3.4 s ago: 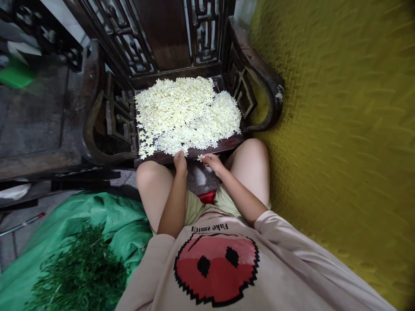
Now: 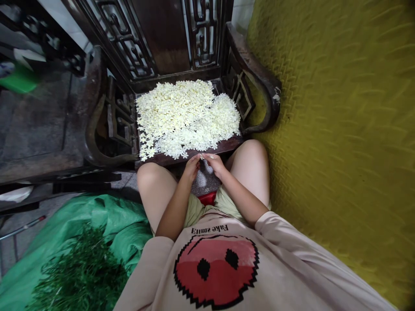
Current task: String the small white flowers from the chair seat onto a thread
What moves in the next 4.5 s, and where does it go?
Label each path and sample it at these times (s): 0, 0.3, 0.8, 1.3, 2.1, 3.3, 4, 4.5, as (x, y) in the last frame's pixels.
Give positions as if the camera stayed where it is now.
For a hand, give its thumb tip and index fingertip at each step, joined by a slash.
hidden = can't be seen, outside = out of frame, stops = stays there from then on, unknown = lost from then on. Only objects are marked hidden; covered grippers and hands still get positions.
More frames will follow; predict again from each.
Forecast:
small white flower: (202, 156) (201, 158) (205, 154) (220, 114) hidden hidden hidden hidden
small white flower: hidden hidden (192, 155) (194, 157) (201, 158) hidden hidden hidden
left hand: (201, 154)/(201, 156) (202, 156)/(201, 158) (191, 152)/(191, 153) (194, 154)/(193, 156) (201, 156)/(200, 156) (200, 161)/(200, 163) (203, 161)/(203, 163) (198, 155)/(201, 160)
right hand: (203, 153)/(200, 157) (201, 156)/(201, 163) (207, 152)/(206, 157) (222, 107)/(219, 117) (201, 155)/(203, 158) (212, 130)/(213, 128) (208, 127)/(208, 127) (214, 120)/(215, 121)

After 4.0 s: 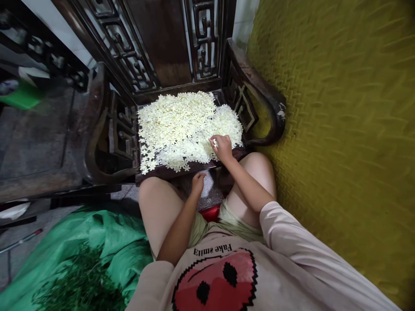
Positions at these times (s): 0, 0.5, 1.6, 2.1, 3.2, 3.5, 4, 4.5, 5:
small white flower: (215, 143) (221, 135) (202, 176) stops
right hand: (211, 140)/(210, 141) (216, 133)/(217, 133) (204, 176)/(202, 175) (205, 171)/(204, 173) (206, 170)/(204, 173) (204, 172)/(203, 176) (204, 173)/(204, 176) (206, 171)/(205, 173) (205, 171)/(205, 173)

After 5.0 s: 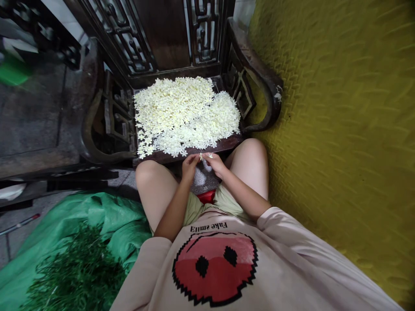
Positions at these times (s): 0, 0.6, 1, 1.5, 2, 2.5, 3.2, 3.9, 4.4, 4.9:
small white flower: (200, 156) (198, 157) (197, 156) (201, 155) (201, 154) (205, 154) (212, 154) (214, 154) (209, 153) (199, 154)
left hand: (200, 156)/(200, 156) (196, 158)/(197, 159) (193, 157)/(195, 159) (182, 152)/(184, 154) (200, 109)/(199, 113) (210, 116)/(209, 120) (212, 156)/(213, 158) (213, 160)/(215, 158) (206, 157)/(207, 157) (198, 155)/(197, 155)

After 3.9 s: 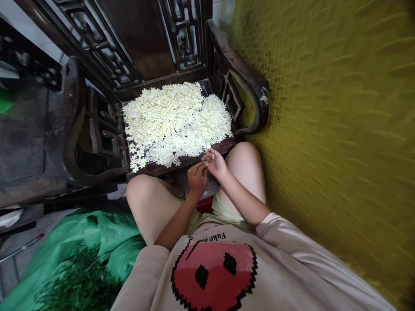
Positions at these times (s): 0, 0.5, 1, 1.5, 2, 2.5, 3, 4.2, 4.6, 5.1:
small white flower: (206, 163) (201, 162) (192, 163) (184, 131) hidden hidden hidden hidden hidden hidden
left hand: (206, 170)/(208, 166) (198, 167)/(200, 166) (191, 164)/(190, 164) (190, 129)/(187, 128) (190, 168)/(190, 165) (191, 172)/(191, 168) (192, 172)/(190, 168) (190, 170)/(189, 170) stops
right hand: (210, 148)/(211, 153) (207, 149)/(211, 157) (206, 157)/(206, 158) (205, 155)/(207, 158) (189, 169)/(191, 169) (190, 170)/(192, 171) (192, 167)/(191, 169) (190, 170)/(191, 172) (189, 170)/(191, 172) (193, 169)/(192, 172)

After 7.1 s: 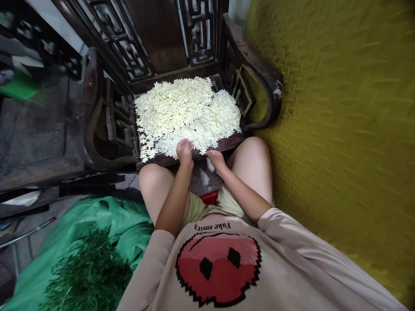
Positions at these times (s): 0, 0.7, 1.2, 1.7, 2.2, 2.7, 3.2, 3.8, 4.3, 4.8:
small white flower: (203, 152) (198, 155) (199, 158) (198, 157) (197, 156) (197, 157) (199, 158) (219, 144) hidden hidden
left hand: (186, 138)/(187, 140) (198, 161)/(197, 158) (198, 161)/(198, 162) (193, 158)/(193, 160) (194, 157)/(195, 159) (197, 157)/(197, 160) (195, 159)/(197, 161) (175, 153)/(177, 156) (196, 155)/(194, 160) (199, 158)/(197, 156)
right hand: (205, 152)/(205, 156) (200, 158)/(200, 160) (200, 159)/(202, 162) (200, 157)/(203, 160) (197, 158)/(199, 160) (199, 158)/(199, 160) (199, 159)/(202, 161) (219, 144)/(218, 149) (201, 155)/(206, 160) (199, 155)/(202, 159)

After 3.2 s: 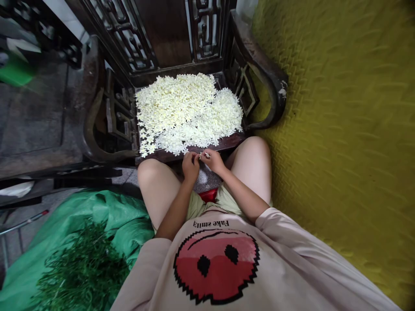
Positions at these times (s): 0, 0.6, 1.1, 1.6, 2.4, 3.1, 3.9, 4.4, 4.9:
small white flower: (200, 155) (221, 142) hidden hidden hidden hidden hidden hidden hidden
small bunch of white flowers: hidden hidden (200, 154) (203, 154) (201, 156) (200, 155) (203, 154) (206, 152) (210, 151)
left hand: (197, 155)/(198, 157) (176, 149)/(178, 152) (197, 152)/(195, 157) (201, 155)/(198, 153) (197, 155)/(197, 155) (196, 155)/(195, 155) stops
right hand: (201, 155)/(203, 158) (220, 142)/(219, 147) (202, 152)/(207, 158) (201, 152)/(203, 156) (200, 154)/(200, 159) (199, 152)/(199, 158) (198, 155)/(201, 157) (199, 153)/(201, 156) (202, 150)/(204, 154)

